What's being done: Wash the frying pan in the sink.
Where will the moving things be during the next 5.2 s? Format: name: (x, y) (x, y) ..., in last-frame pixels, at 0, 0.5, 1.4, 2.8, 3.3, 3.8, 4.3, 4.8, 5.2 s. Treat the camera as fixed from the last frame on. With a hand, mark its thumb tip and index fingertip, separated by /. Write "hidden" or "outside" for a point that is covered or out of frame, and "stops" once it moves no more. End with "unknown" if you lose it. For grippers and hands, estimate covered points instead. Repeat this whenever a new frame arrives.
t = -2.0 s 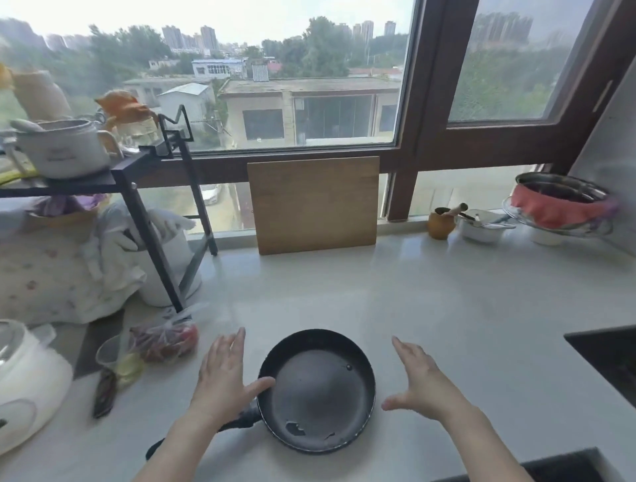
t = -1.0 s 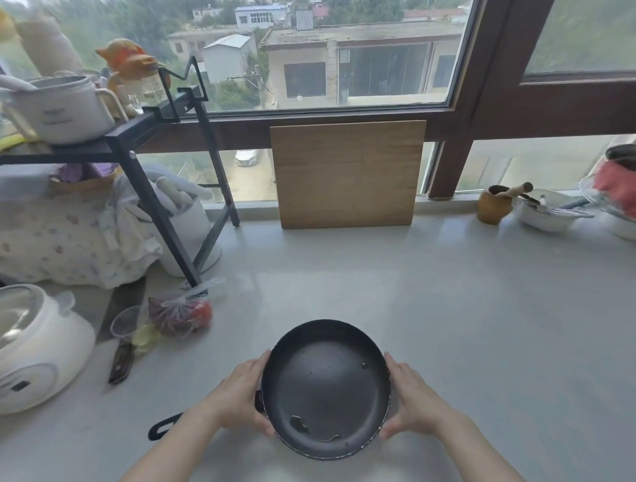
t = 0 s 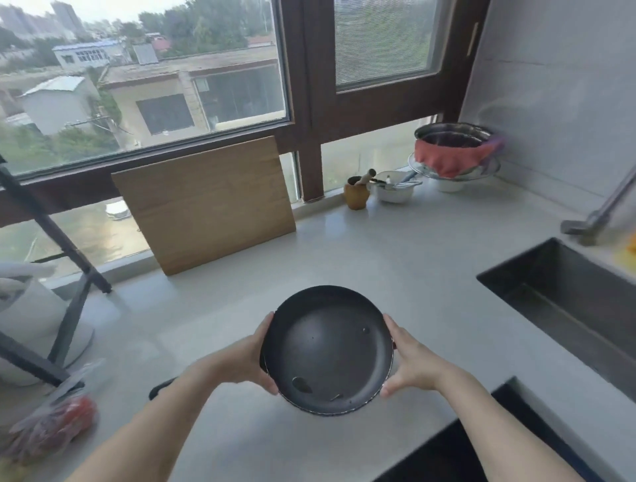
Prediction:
black frying pan: (327, 350) (518, 295) outside (589, 360) (589, 361) (588, 362) (592, 359) (600, 351) outside
left hand: (276, 392)/(284, 310) (460, 317)/(476, 254) (586, 299)/(593, 256) (585, 264)/(566, 247) (574, 225)/(574, 230) (571, 239)/(558, 240) (543, 358)/(546, 321) (555, 337)/(562, 301) (585, 321)/(595, 290)
right hand: (379, 397)/(370, 314) (573, 350)/(587, 273) outside (615, 409)/outside (615, 407)/outside (616, 408)/outside (615, 410)/outside (623, 404)/outside outside

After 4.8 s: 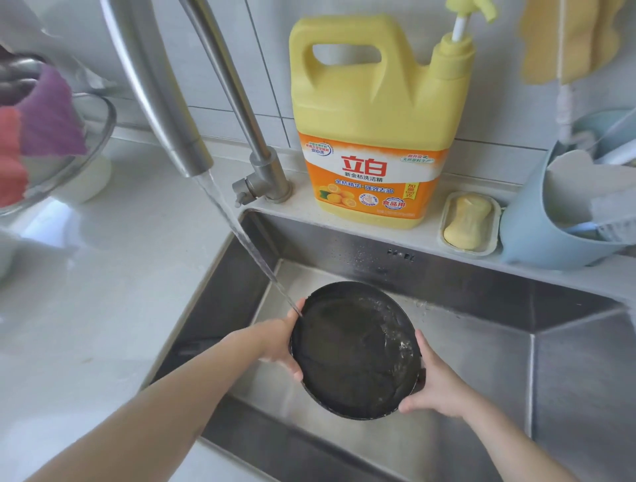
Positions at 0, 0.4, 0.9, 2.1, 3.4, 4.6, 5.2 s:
black frying pan: (356, 350) (375, 352) (303, 318) (360, 311) (372, 317) (329, 341) (341, 263)
left hand: (302, 377)/(301, 291) (299, 379)/(309, 280) (203, 351)/(236, 221) (283, 368)/(258, 241) (280, 375)/(264, 235) (204, 380)/(255, 282) (262, 327)/(212, 196)
right hand: (398, 413)/(411, 320) (432, 434)/(448, 320) (359, 427)/(395, 294) (421, 404)/(472, 260) (455, 426)/(489, 249) (433, 427)/(404, 272) (412, 364)/(472, 209)

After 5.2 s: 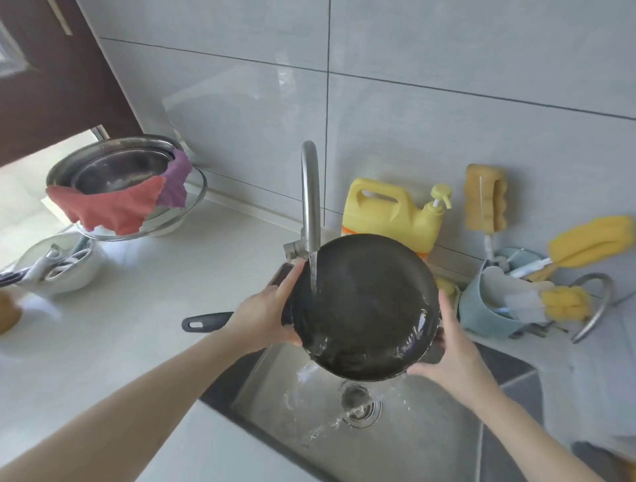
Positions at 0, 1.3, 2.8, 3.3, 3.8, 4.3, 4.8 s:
black frying pan: (366, 307) (427, 311) (342, 363) (364, 334) (421, 300) (481, 252) (359, 338)
left hand: (310, 341)/(302, 258) (355, 352)/(339, 266) (275, 364)/(307, 308) (306, 366)/(305, 280) (348, 331)/(322, 257) (359, 286)/(319, 223) (297, 356)/(268, 299)
right hand: (399, 375)/(438, 289) (468, 391)/(522, 303) (398, 436)/(386, 353) (399, 399)/(433, 314) (467, 360)/(533, 300) (519, 322)/(599, 284) (397, 388)/(436, 326)

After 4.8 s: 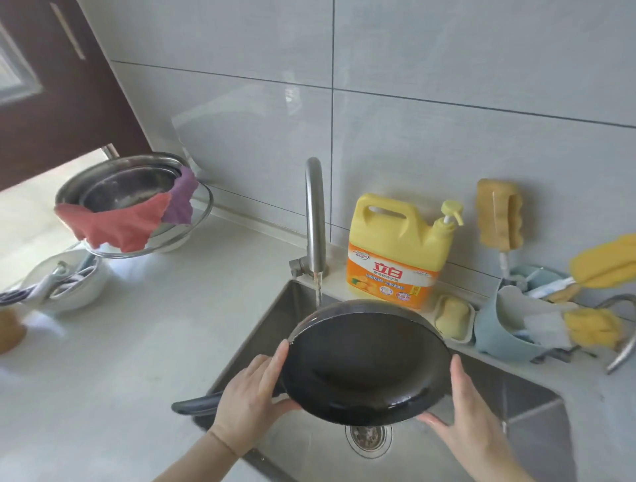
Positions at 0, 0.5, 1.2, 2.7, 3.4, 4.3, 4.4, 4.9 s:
black frying pan: (367, 363) (306, 344) (371, 340) (353, 339) (339, 345) (420, 348) (399, 344) (306, 348)
left hand: (301, 382)/(271, 320) (255, 378)/(224, 325) (310, 366)/(284, 307) (293, 365)/(269, 312) (286, 382)/(258, 319) (340, 392)/(323, 309) (325, 387)/(299, 302) (253, 384)/(225, 328)
right hand: (409, 418)/(449, 350) (362, 403)/(379, 326) (412, 396)/(449, 329) (395, 381)/(430, 317) (391, 411)/(414, 332) (464, 391)/(515, 346) (438, 400)/(487, 331) (365, 404)/(379, 320)

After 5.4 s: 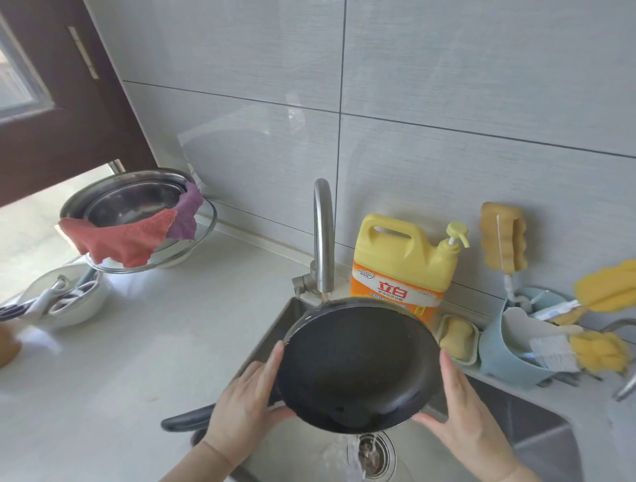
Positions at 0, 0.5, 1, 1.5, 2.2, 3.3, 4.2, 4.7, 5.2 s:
black frying pan: (359, 366) (360, 364) (303, 370) (387, 366) (318, 369) (493, 307) (323, 416) (333, 370) (345, 406)
left hand: (303, 401)/(277, 330) (297, 394)/(267, 323) (253, 411)/(225, 349) (320, 394)/(293, 321) (265, 410)/(236, 339) (369, 339)/(343, 282) (248, 410)/(283, 358) (266, 389)/(287, 298) (263, 408)/(303, 353)
right hand: (411, 433)/(434, 347) (413, 441)/(433, 351) (361, 429)/(375, 339) (443, 462)/(462, 371) (372, 413)/(397, 341) (534, 363)/(610, 327) outside/(372, 393) (372, 450)/(403, 348) (414, 469)/(402, 375)

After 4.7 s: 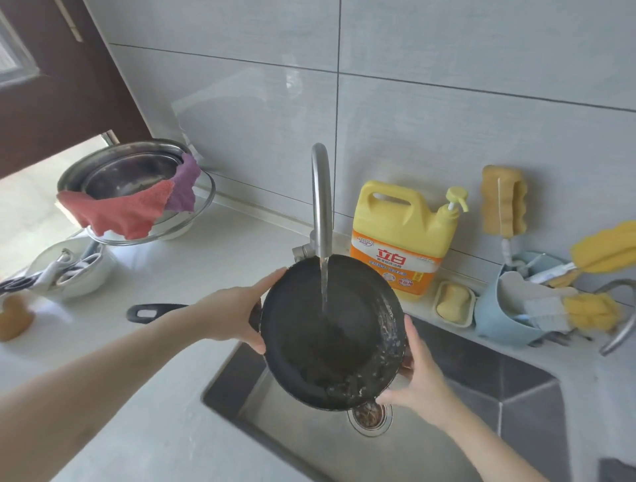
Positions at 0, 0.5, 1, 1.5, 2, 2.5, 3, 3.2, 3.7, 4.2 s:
black frying pan: (333, 332) (344, 365) (355, 335) (399, 334) (434, 304) (464, 278) (443, 322) (429, 362) (399, 420) (395, 434)
left hand: (268, 350)/(287, 265) (266, 367)/(304, 318) (289, 362)/(303, 275) (334, 370)/(326, 283) (349, 332)/(327, 270) (345, 308)/(321, 254) (364, 356)/(343, 280) (363, 392)/(363, 308) (345, 427)/(364, 363) (343, 442)/(360, 376)
right hand: (369, 403)/(401, 312) (408, 419)/(399, 336) (403, 409)/(421, 310) (448, 402)/(484, 307) (479, 372)/(545, 310) (513, 350)/(614, 294) (489, 395)/(557, 320) (472, 438)/(517, 348) outside/(463, 410) outside/(453, 424)

